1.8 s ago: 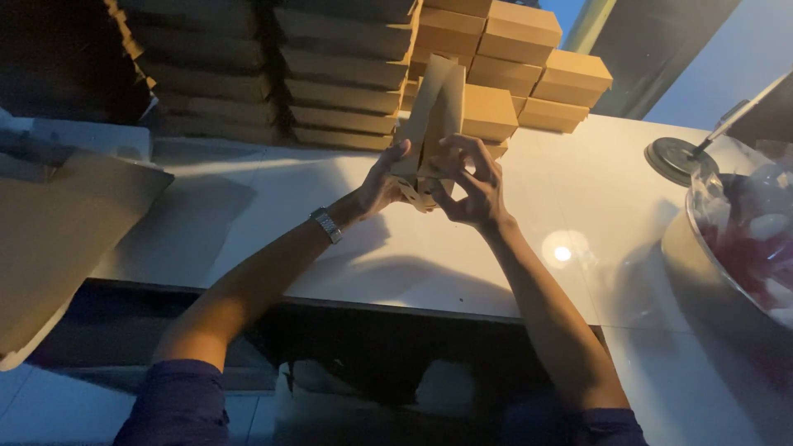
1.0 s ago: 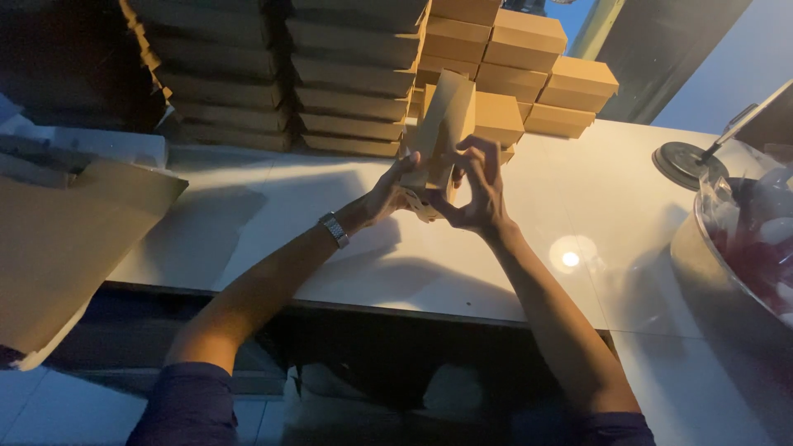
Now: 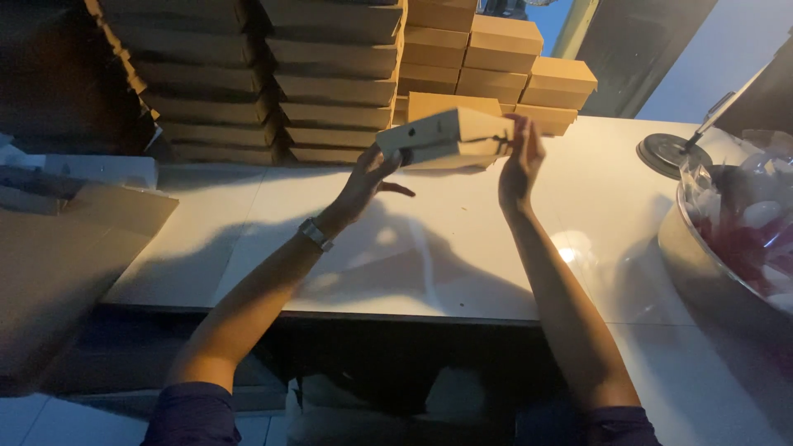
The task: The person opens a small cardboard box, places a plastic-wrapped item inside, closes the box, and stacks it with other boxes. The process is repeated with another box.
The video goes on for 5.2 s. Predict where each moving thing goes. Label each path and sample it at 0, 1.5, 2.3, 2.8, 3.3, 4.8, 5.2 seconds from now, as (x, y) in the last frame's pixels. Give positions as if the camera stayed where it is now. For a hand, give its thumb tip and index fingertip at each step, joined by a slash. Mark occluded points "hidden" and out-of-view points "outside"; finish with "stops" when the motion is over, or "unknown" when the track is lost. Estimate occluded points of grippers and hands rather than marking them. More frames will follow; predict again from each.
small brown cardboard box: (446, 139) (415, 173) (404, 170) (389, 121) (402, 150) (412, 181) (419, 186)
left hand: (401, 154)/(403, 125) (407, 172)/(395, 154) (384, 158)/(387, 148) (349, 136)/(362, 131) (349, 133)/(346, 113) (381, 172)/(399, 160) (412, 200)/(391, 133)
right hand: (525, 123)/(509, 116) (439, 159)/(423, 151) (414, 192)/(416, 146) (446, 164)/(479, 112) (435, 172)/(456, 140) (410, 196)/(421, 174) (428, 178)/(442, 150)

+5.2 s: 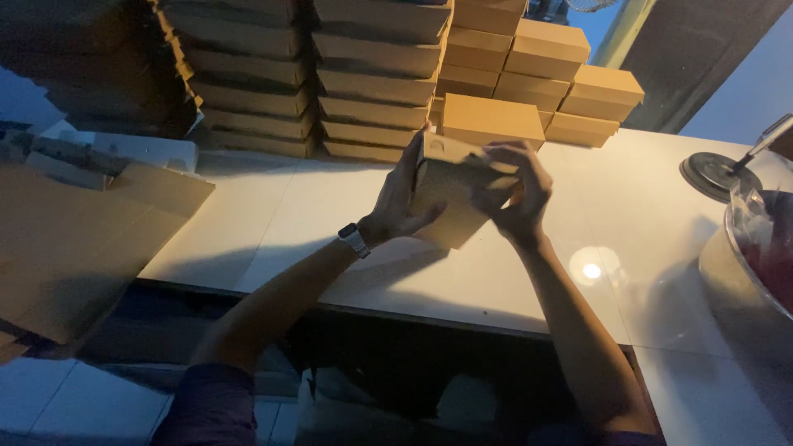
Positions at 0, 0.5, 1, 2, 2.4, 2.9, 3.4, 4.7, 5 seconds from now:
small brown cardboard box: (456, 192) (453, 198) (453, 191) (460, 155) (553, 114) (537, 83) (498, 103) hidden hidden
left hand: (447, 205)/(431, 136) (444, 160)/(442, 166) (437, 150)/(437, 150) (393, 121)/(436, 138) (458, 194)/(461, 213) (460, 211)/(464, 215) (468, 216)/(469, 219) outside outside
right hand: (467, 185)/(484, 157) (484, 176)/(482, 136) (496, 149)/(510, 120) (505, 179)/(503, 146) (610, 130)/(604, 130) (581, 90)/(595, 99) (538, 107)/(551, 113) (113, 78)/(121, 51) (121, 79)/(123, 33)

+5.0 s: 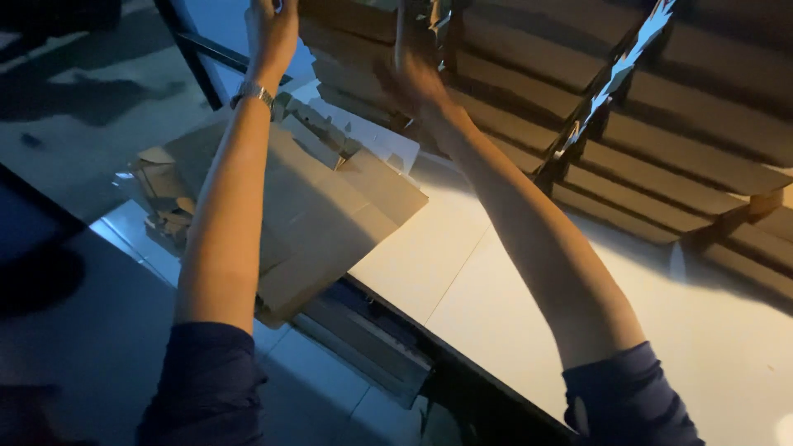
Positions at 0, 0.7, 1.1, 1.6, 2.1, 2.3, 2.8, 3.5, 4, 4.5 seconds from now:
small brown cardboard box: (347, 22) (624, 269) (736, 356) (745, 311) (756, 331) (757, 333) outside (718, 379) (742, 367) (745, 369)
left hand: outside (573, 239)/(561, 201) (693, 324)/(682, 283) (702, 273)/(689, 257) (662, 283)/(678, 235) (676, 316)/(681, 234) (710, 355)/(719, 292) (661, 335)/(704, 321) (696, 329)/(720, 314) (705, 328)/(722, 318)
right hand: (380, 59)/(402, 16) (667, 356)/(700, 319) outside (790, 395)/outside outside outside outside outside outside outside

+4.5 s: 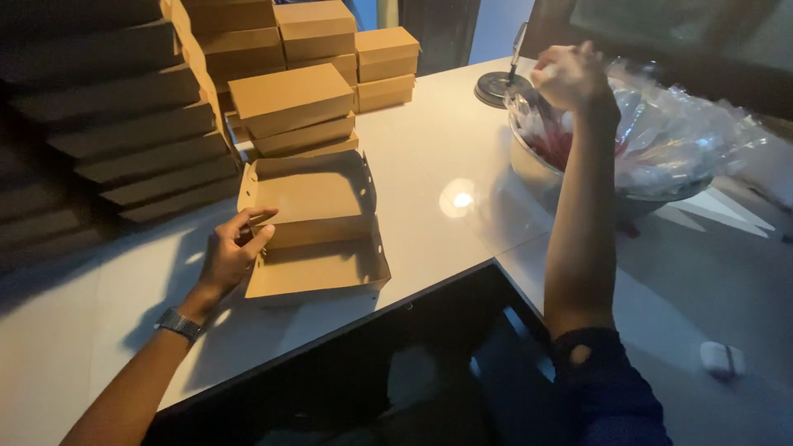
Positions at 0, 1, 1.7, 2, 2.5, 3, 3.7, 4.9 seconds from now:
small brown cardboard box: (312, 228) (314, 230) (311, 224) (318, 221) (332, 237) (314, 228) (316, 238) (312, 233)
plastic-wrapped spoon with pink napkin: hidden hidden (572, 89) (477, 65) (314, 171) (283, 176) (269, 175) (342, 135)
left hand: (271, 229)/(278, 213) (272, 231)/(279, 217) (270, 229)/(278, 215) (274, 225)/(267, 197) (333, 216)/(314, 191) (285, 202)/(280, 188) (257, 180)/(249, 165) (308, 235)/(305, 204)
right hand: (534, 73)/(531, 76) (537, 71)/(569, 80) (614, 35)/(620, 33) (509, 28)/(509, 22) (307, 143)/(302, 138) (343, 190)/(341, 204) (320, 248)/(319, 247) (354, 118)/(361, 119)

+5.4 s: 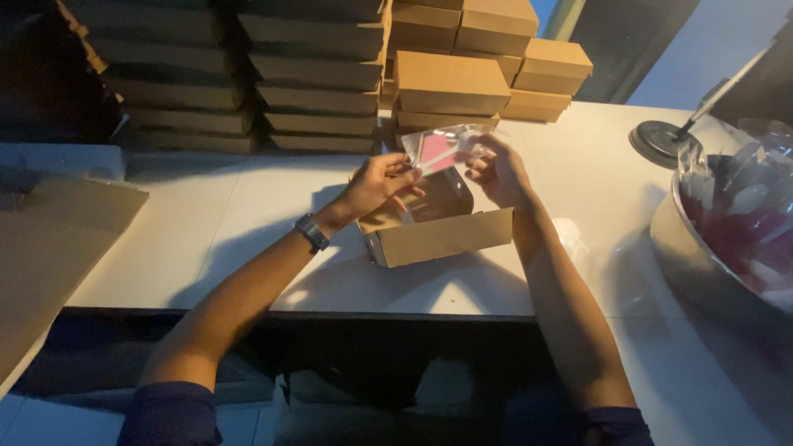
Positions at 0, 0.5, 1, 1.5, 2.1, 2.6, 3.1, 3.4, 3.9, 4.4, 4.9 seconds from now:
small brown cardboard box: (434, 223) (434, 223) (434, 223) (434, 223) (434, 223) (428, 210) (417, 206) (413, 195) (417, 194) (440, 205) (443, 197)
plastic-wrapped spoon with pink napkin: (444, 149) (434, 150) (427, 152) (430, 157) (428, 149) (441, 152) (435, 204) (400, 220) (408, 236) (432, 239) (432, 239)
left hand: (423, 174)/(422, 161) (406, 157)/(410, 154) (394, 150)/(402, 147) (389, 158)/(400, 151) (402, 153)/(403, 156) (351, 195)/(338, 193) (364, 137)/(359, 117) (358, 133)/(357, 105) (363, 143)/(361, 110) (385, 127)/(381, 120) (385, 180)/(387, 108)
right hand: (471, 137)/(472, 140) (462, 157)/(463, 149) (460, 159)/(463, 152) (469, 159)/(472, 148) (468, 141)/(470, 133) (473, 162)/(477, 150) (466, 194)/(463, 182) (427, 224)/(427, 211) (420, 225)/(413, 215) (486, 168)/(453, 179) (479, 161)/(499, 131)

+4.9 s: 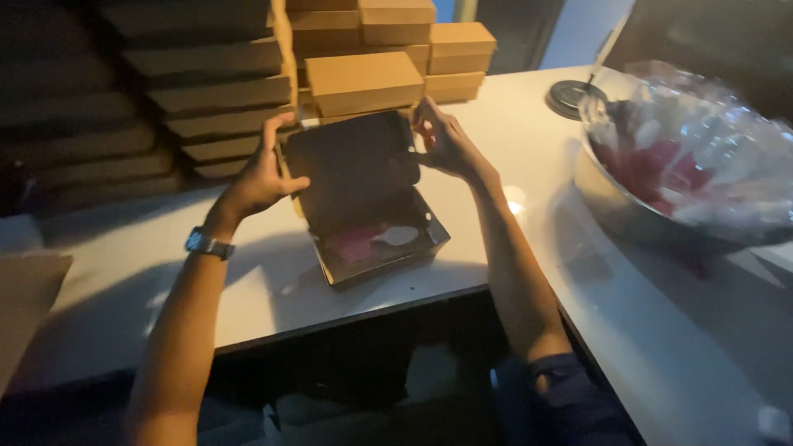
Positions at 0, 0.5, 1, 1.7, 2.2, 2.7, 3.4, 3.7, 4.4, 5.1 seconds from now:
small brown cardboard box: (363, 196) (346, 186) (333, 184) (332, 203) (356, 183) (357, 180) (349, 202) (341, 181) stops
left hand: (315, 190)/(298, 121) (280, 194)/(275, 203) (280, 191)/(264, 174) (273, 201)/(275, 186) (349, 162)/(358, 139) (362, 162)/(349, 126) (330, 143)/(359, 152) (302, 134)/(344, 149) (307, 145)/(334, 164) (309, 140)/(339, 168)
right hand: (401, 153)/(412, 120) (390, 158)/(392, 152) (380, 163)/(379, 150) (395, 236)/(373, 159) (384, 158)/(391, 112) (380, 143)/(381, 119) (371, 243)/(322, 173) (342, 199)/(339, 186) (340, 193)/(337, 188) (338, 199)/(334, 186)

